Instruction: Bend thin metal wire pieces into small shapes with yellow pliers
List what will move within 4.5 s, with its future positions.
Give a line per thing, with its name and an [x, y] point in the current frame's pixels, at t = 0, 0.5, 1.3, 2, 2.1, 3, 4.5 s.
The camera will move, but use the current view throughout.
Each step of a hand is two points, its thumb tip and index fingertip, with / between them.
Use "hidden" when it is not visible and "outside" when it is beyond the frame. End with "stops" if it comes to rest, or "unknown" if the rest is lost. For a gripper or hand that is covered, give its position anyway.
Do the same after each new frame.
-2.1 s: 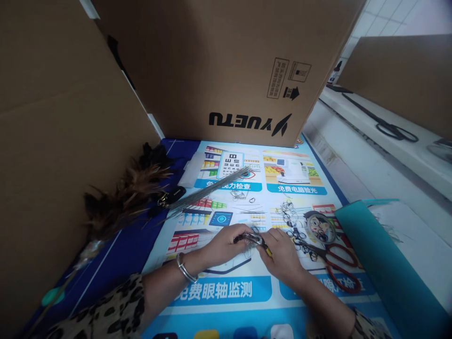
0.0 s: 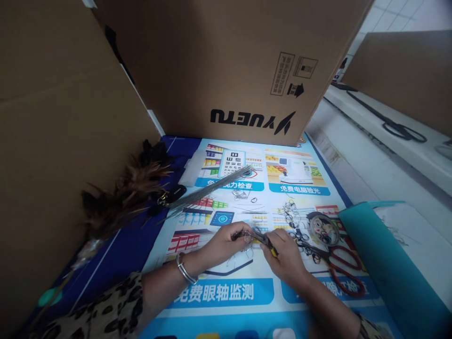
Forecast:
right hand: [266, 245]/[264, 239] [267, 246]/[263, 237] [267, 244]/[265, 237] [266, 262]/[263, 264] [266, 262]/[263, 264] [272, 252]/[269, 247] [269, 248]/[268, 248]

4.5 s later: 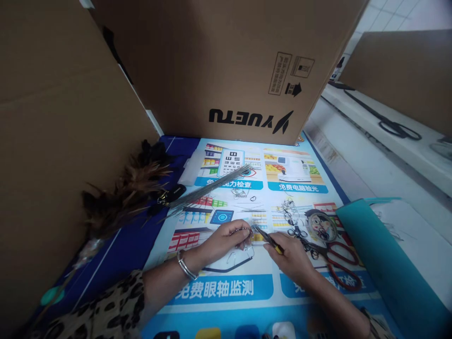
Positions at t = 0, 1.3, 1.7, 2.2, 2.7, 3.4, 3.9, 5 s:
left hand: [250, 230]/[253, 237] [248, 228]/[251, 239] [251, 240]/[253, 241] [250, 239]/[252, 239] stops
right hand: [268, 245]/[267, 245] [266, 247]/[264, 247] [265, 249]/[262, 248] [265, 249]/[263, 247] [265, 251]/[265, 249] [265, 249]/[262, 242] [265, 249]/[262, 244] [264, 254]/[263, 253]

